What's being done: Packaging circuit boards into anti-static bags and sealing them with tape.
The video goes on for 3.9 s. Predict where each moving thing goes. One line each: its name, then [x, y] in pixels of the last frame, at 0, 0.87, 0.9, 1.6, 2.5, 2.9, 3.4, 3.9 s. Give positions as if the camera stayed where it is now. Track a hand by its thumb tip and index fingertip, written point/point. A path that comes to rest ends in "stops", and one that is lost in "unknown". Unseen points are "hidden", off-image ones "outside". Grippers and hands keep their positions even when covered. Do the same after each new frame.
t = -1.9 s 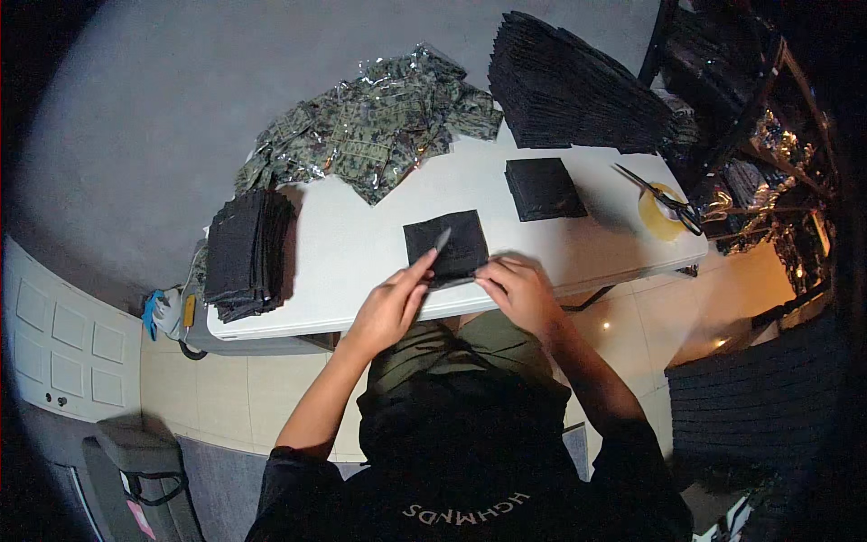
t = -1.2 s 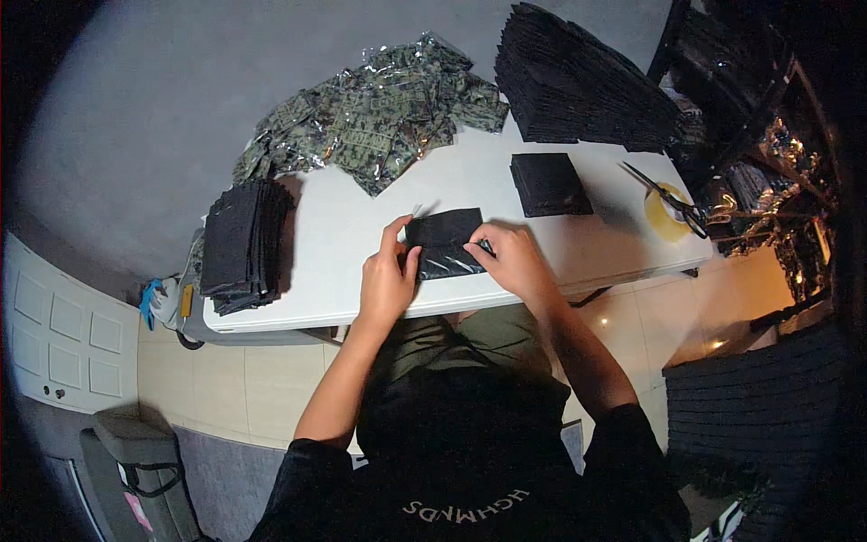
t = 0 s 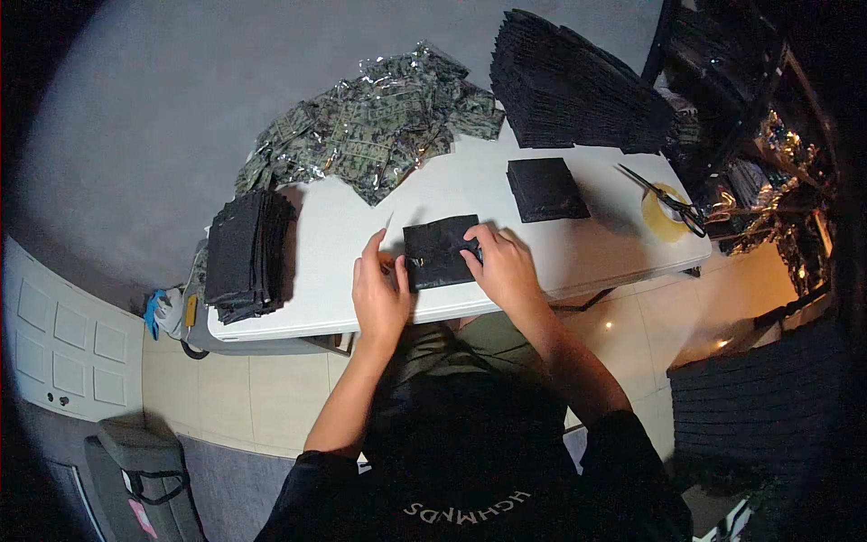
piece of clear tape: [389, 221] [432, 247] [431, 245] [436, 235] [444, 250] stops
left hand: [401, 263]/[383, 234] [440, 305]/[425, 259] [440, 306]/[425, 260] [451, 301]/[433, 251] [409, 270]/[431, 255] [418, 272]/[446, 258] [419, 274]/[439, 264] [439, 274]/[436, 263]
right hand: [467, 255]/[474, 238] [483, 249]/[483, 235] [483, 251]/[483, 236] [460, 319]/[454, 270] [455, 317]/[453, 272] [457, 318]/[454, 272] [459, 318]/[465, 258] [457, 317]/[466, 254]

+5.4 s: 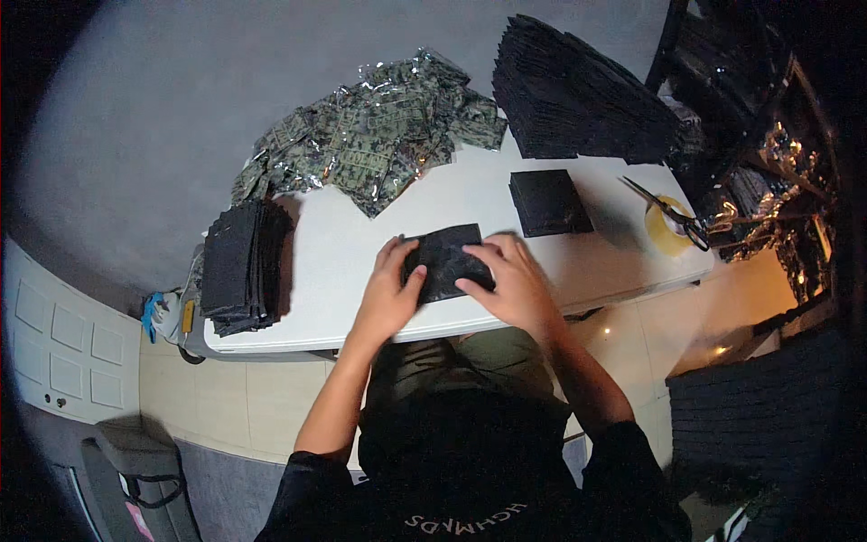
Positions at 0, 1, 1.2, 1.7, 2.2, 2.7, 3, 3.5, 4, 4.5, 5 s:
black plastic bag: [446, 263] [438, 270] [442, 269] [440, 265] [444, 267] [445, 265] [457, 250] [494, 230] [551, 198] stops
left hand: [419, 269]/[411, 242] [400, 294]/[401, 281] [434, 278]/[425, 245] [456, 284]/[437, 238] [435, 266]/[424, 230] [405, 227]/[406, 215] [410, 237]/[416, 240] [442, 203]/[445, 229] [509, 170]/[500, 193] [508, 177]/[497, 194] [556, 192]/[525, 161]
right hand: [463, 285]/[470, 243] [482, 318]/[480, 292] [460, 282]/[461, 247] [441, 281]/[449, 238] [441, 286]/[457, 237] [469, 250]/[482, 220] [486, 229]/[490, 220] [534, 197]/[537, 216] [568, 171]/[573, 177] [565, 178]/[569, 174] [538, 184]/[540, 159]

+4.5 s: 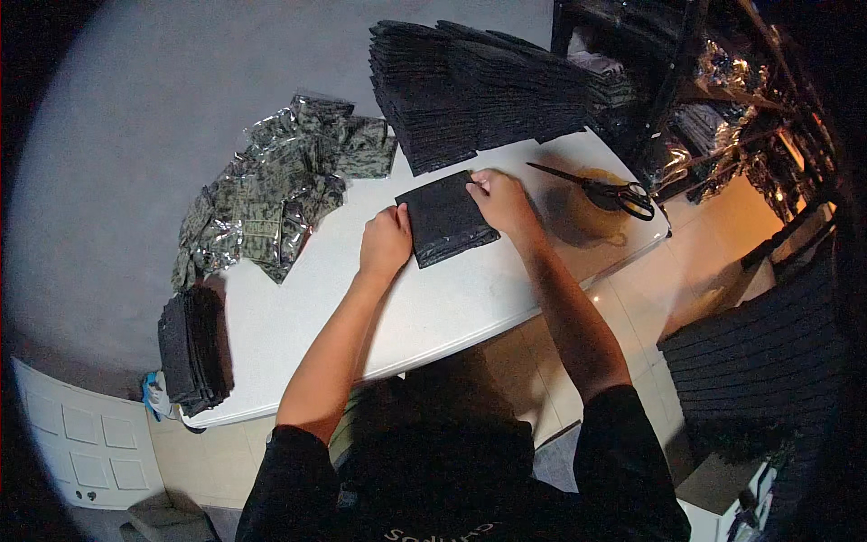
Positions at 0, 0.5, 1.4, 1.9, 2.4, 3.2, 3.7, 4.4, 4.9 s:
black plastic bag: [446, 215] [445, 218] [449, 217] [447, 220] [429, 223] stops
green camouflage-patterned packet: hidden hidden hidden hidden hidden [282, 238] [335, 318] [321, 324] [322, 322]
left hand: [404, 203]/[401, 222] [453, 207]/[420, 180] [399, 199]/[409, 194] [405, 201]/[424, 199] [342, 259]/[350, 259] [267, 276]/[277, 289] [256, 297]/[264, 303] [332, 345]/[318, 321] [334, 347]/[311, 315]
right hand: [470, 183]/[476, 177] [437, 201]/[437, 171] [453, 185]/[464, 161] [446, 189]/[463, 169] [415, 224]/[413, 203] [286, 241]/[297, 243] [364, 312]/[368, 293] [351, 361]/[346, 313] [349, 347]/[344, 302]

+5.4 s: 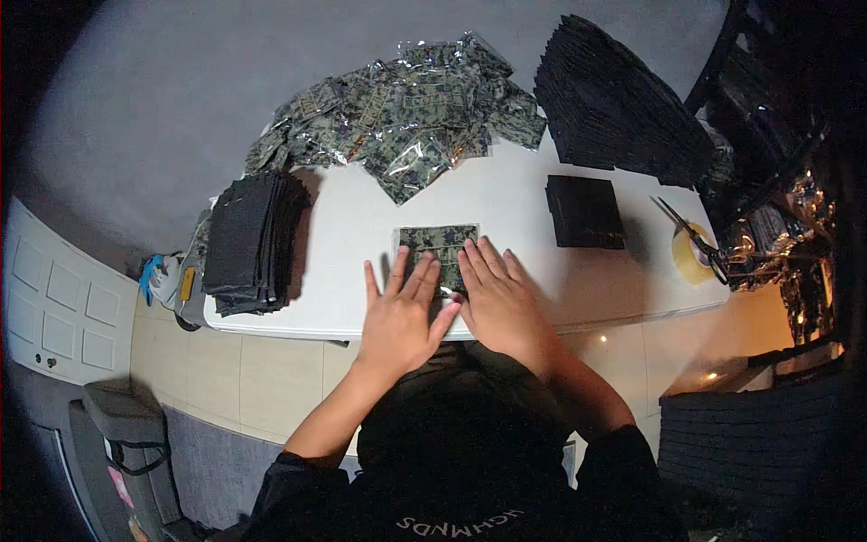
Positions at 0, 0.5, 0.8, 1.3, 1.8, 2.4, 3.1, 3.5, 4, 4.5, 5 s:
green camouflage-patterned packet: [439, 262] [436, 260] [436, 259] [437, 261] [439, 263] [439, 257] [429, 263] [368, 247] stops
black plastic bag: [242, 233] [242, 233] [242, 233] [242, 233] [242, 233] [242, 233] [242, 233] [242, 233] [239, 235] [241, 235] [309, 263]
left hand: [451, 308]/[435, 264] [460, 280]/[438, 233] [461, 281]/[439, 235] [450, 278]/[427, 233] [430, 279]/[406, 238] [467, 286]/[444, 238] [396, 298]/[394, 263] [328, 312]/[328, 299] [260, 288]/[249, 278] [262, 292]/[254, 285] [353, 310]/[343, 304]
right hand: [460, 300]/[462, 253] [449, 271]/[454, 228] [446, 270]/[452, 227] [446, 273]/[453, 229] [451, 278]/[465, 233] [452, 275]/[459, 232] [447, 289]/[457, 244] [384, 267]/[388, 228] [291, 309]/[268, 274] [292, 308]/[274, 274] [339, 269]/[338, 274]

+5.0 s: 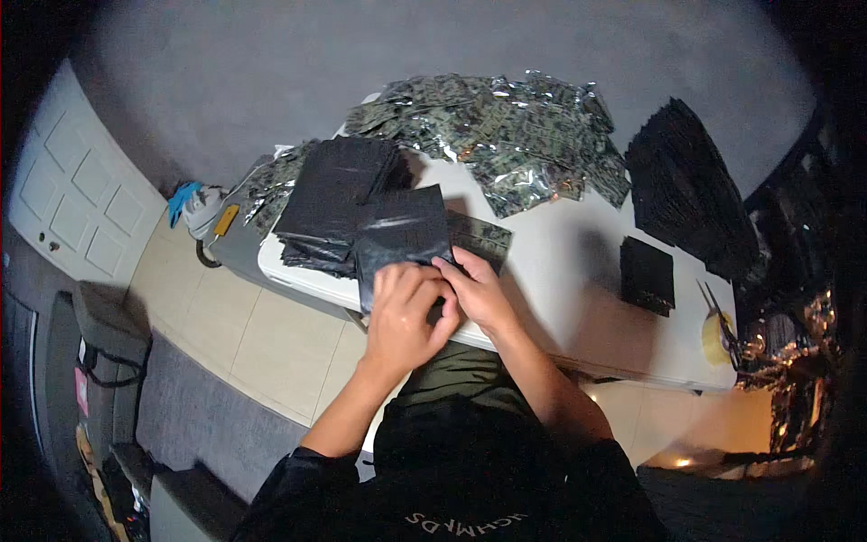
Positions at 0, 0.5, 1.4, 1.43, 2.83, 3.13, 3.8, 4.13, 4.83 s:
green camouflage-patterned packet: [475, 243] [475, 243] [475, 243] [475, 243] [475, 243] [477, 253] [468, 250] [469, 250] [460, 283]
black plastic bag: [405, 244] [537, 281] [562, 272] stops
left hand: [447, 303]/[442, 294] [518, 245]/[514, 227] [531, 254]/[511, 253] [531, 255]/[511, 253] [521, 285]/[523, 271] [488, 251]/[496, 226] [485, 262]/[498, 233] [490, 266]/[499, 233] [468, 249]/[456, 236]
right hand: [434, 260]/[428, 264] [571, 277]/[564, 273] [505, 280]/[543, 250] [506, 280]/[543, 250] [541, 270]/[546, 271] [538, 273]/[544, 275] [535, 274]/[541, 274] stops

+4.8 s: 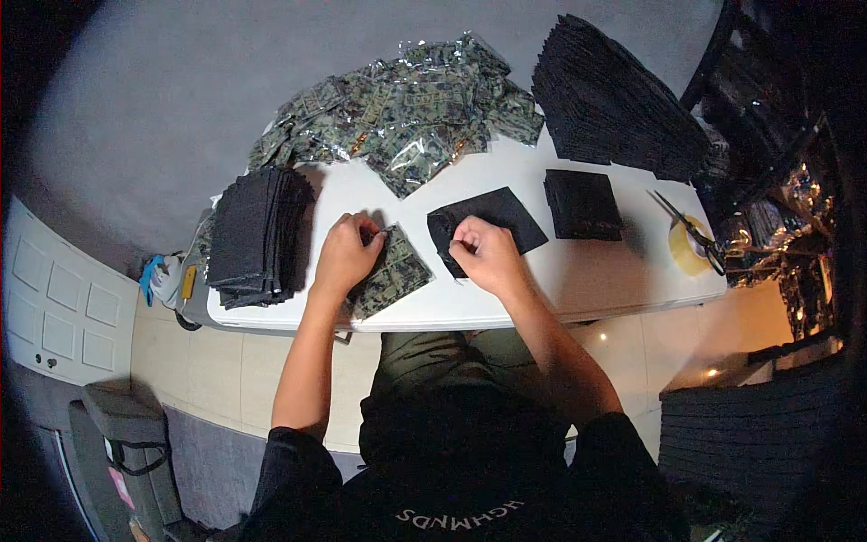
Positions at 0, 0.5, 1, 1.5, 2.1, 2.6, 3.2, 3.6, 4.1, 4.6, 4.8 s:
green camouflage-patterned packet: [385, 272] [387, 271] [412, 263] [425, 264] [420, 269] [421, 251] [429, 247] [433, 244] [430, 246] [422, 256] [408, 259]
black plastic bag: [486, 229] [487, 230] [487, 227] [486, 222] [484, 218] [490, 210] [479, 202] [476, 200] [470, 208] [461, 224] [440, 230]
left hand: [385, 237]/[371, 228] [382, 252]/[365, 242] [402, 239]/[400, 218] [413, 242]/[434, 227] [414, 234]/[406, 215] [410, 241]/[410, 229] [411, 239]/[417, 217] [423, 246]/[424, 219] [418, 240]/[410, 231] [406, 234]/[388, 218] [389, 242]/[368, 222]
right hand: [456, 244]/[461, 243] [452, 247]/[461, 243] [455, 245]/[462, 241] [457, 236]/[464, 233] [451, 245]/[458, 241] [454, 238]/[461, 233] [450, 242]/[457, 234] [454, 237]/[467, 233] [443, 247]/[457, 249] [437, 244]/[455, 240] [447, 211]/[451, 193]

